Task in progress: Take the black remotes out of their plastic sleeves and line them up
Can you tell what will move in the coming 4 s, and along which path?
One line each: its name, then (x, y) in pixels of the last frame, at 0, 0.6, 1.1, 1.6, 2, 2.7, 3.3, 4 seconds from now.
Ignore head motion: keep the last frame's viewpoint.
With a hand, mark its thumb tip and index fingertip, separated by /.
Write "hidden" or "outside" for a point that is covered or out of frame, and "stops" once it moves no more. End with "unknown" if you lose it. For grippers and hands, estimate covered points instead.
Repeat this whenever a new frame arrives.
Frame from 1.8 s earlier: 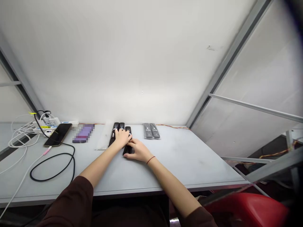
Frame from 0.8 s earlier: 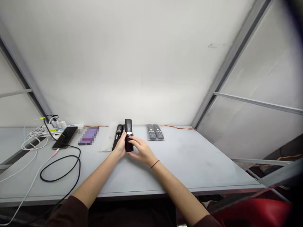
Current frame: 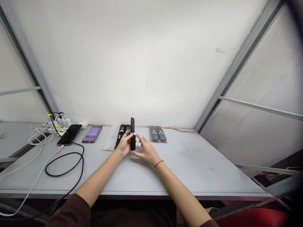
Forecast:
black remote control: (133, 134) (135, 135) (140, 135) (140, 142) (141, 142) (137, 145) (133, 149) (133, 144)
clear plastic sleeve: (111, 138) (111, 138) (111, 138) (111, 138) (112, 138) (115, 135) (118, 132) (121, 129)
left hand: (133, 134)/(132, 130) (129, 130)/(128, 131) (138, 137)/(136, 131) (133, 134)/(135, 134) (113, 137)/(111, 136) unknown
right hand: (133, 152)/(135, 135) (147, 135)/(144, 134) (153, 132)/(148, 136) (137, 147)/(138, 144) (137, 146)/(140, 145) (136, 152)/(135, 143) (136, 157)/(131, 146) (134, 153)/(135, 143)

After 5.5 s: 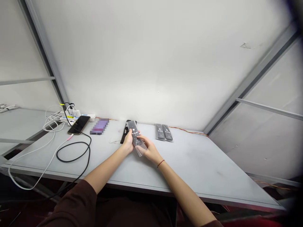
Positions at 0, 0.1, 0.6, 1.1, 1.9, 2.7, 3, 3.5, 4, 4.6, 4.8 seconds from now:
black remote control: (135, 135) (135, 135) (131, 130) (134, 129) (140, 132) (178, 128) (177, 133) (175, 133) stops
black remote control: (134, 126) (134, 126) (134, 126) (134, 126) (134, 126) (134, 126) (134, 126) (134, 126) (134, 126) (138, 137) (140, 136)
clear plastic sleeve: (136, 137) (136, 137) (133, 134) (135, 132) (140, 133) (178, 128) (177, 133) stops
black battery cover: (131, 140) (131, 140) (131, 140) (131, 140) (131, 140) (131, 140) (131, 140) (131, 140) (132, 140) (145, 155) (151, 133)
right hand: (137, 147)/(136, 138) (138, 146)/(137, 137) (142, 148)/(136, 144) (139, 147)/(134, 147) (141, 144)/(138, 140) (177, 133)/(176, 135) (179, 137)/(177, 139) (174, 134)/(176, 132) (128, 145)/(133, 137) (144, 161)/(142, 153) (151, 135)/(150, 130)

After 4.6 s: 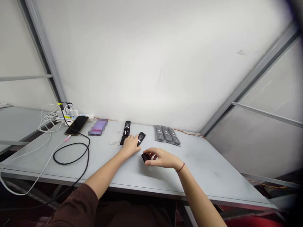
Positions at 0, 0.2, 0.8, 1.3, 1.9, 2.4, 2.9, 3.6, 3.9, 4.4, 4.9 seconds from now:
black remote control: (139, 139) (141, 138) (136, 130) (138, 131) (137, 131) (140, 132) (147, 134) (143, 139) (145, 139) (141, 141) (136, 145)
black battery cover: (146, 157) (152, 135) (136, 139) (136, 140) hidden hidden hidden hidden hidden hidden hidden
left hand: (139, 147)/(138, 139) (139, 146)/(140, 140) (133, 128)/(137, 128) (135, 129)/(139, 131) (137, 129)/(135, 129) (135, 127)/(131, 128) (146, 135)/(141, 127) (140, 131)/(141, 129) (125, 129)/(125, 128) (116, 129)/(115, 129) unknown
right hand: (146, 163)/(142, 155) (152, 137)/(150, 131) (135, 146)/(136, 135) (136, 146)/(138, 132) (138, 144)/(139, 132) (150, 134)/(147, 132) (156, 133)/(154, 135) (140, 145)/(141, 139) (141, 143)/(143, 138) (139, 149)/(139, 140) (139, 155)/(135, 145)

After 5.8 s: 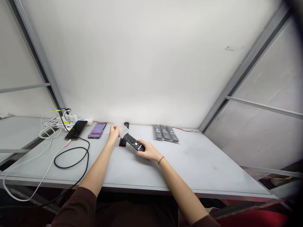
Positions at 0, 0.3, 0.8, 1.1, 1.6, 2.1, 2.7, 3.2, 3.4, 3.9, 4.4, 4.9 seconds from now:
black remote control: (135, 143) (135, 143) (135, 143) (137, 139) (131, 144) (135, 135) (134, 135) (129, 131) (130, 129) (134, 130) (142, 127) (181, 135)
clear plastic sleeve: (122, 131) (122, 130) (127, 131) (132, 131) (124, 128) (135, 129) (135, 138) (131, 136) (131, 134) (134, 132) (142, 128) (181, 135)
left hand: (119, 127)/(118, 127) (120, 126)/(118, 127) (123, 127)/(125, 126) (128, 129)/(132, 128) (123, 131)/(129, 129) (131, 130)/(137, 133) (132, 133)/(136, 132) (129, 130)/(131, 129) (131, 130)/(132, 128) (135, 130)/(137, 129) (139, 133)/(137, 127) (134, 132)/(134, 130)
right hand: (138, 152)/(134, 143) (138, 152)/(135, 143) (136, 151)/(135, 141) (136, 148)/(138, 136) (135, 160)/(131, 138) (134, 151)/(133, 137) (137, 147)/(135, 137) (142, 147)/(135, 147) (139, 150)/(132, 147) (137, 148)/(134, 147) (145, 136)/(143, 136) (185, 137)/(186, 137)

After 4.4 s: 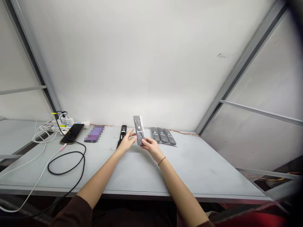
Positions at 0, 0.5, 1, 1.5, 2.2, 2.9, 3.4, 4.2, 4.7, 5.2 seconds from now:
black remote control: (139, 131) (178, 138) stops
black remote control: (123, 132) (123, 132) (123, 132) (123, 132) (123, 132) (127, 139) (126, 134) (131, 134) stops
clear plastic sleeve: (140, 131) (178, 139) stops
black battery cover: (119, 144) (119, 144) (119, 144) (119, 144) (117, 147) (126, 153) (127, 142) (131, 142) (131, 142) hidden
left hand: (137, 137)/(135, 130) (131, 135)/(131, 134) (125, 136)/(127, 134) (119, 137)/(120, 137) (118, 137)/(119, 136) (128, 145)/(128, 142) (126, 133)/(128, 135) (131, 134)/(132, 136) (131, 135)/(133, 136) (133, 135)/(131, 134)
right hand: (142, 140)/(141, 140) (182, 140)/(183, 140) (181, 142)/(179, 143) (160, 139)/(158, 138) (118, 154)/(123, 145) (129, 157)/(128, 156) (130, 149)/(130, 137) (130, 150)/(132, 135) (130, 149)/(132, 135) (134, 144)/(133, 136)

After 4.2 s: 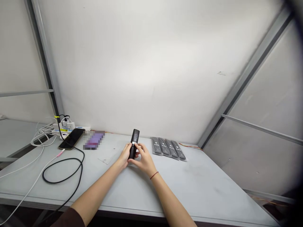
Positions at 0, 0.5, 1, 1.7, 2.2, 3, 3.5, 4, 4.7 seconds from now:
black remote control: (134, 144) (134, 144) (133, 145) (138, 144) (142, 146) (139, 153) (138, 154) (141, 157) (141, 157)
clear plastic sleeve: (108, 154) (108, 154) (108, 154) (108, 154) (108, 154) (108, 154) (120, 145) (121, 142) (124, 142)
left hand: (132, 143)/(133, 145) (132, 143)/(133, 145) (134, 144)/(132, 143) (133, 141)/(131, 139) (141, 148)/(138, 139) (119, 144)/(116, 141) (119, 142)/(117, 140) (117, 139)/(114, 135) (122, 138)/(120, 138)
right hand: (130, 160)/(133, 144) (130, 159)/(133, 144) (134, 154)/(134, 145) (148, 143)/(145, 144) unknown

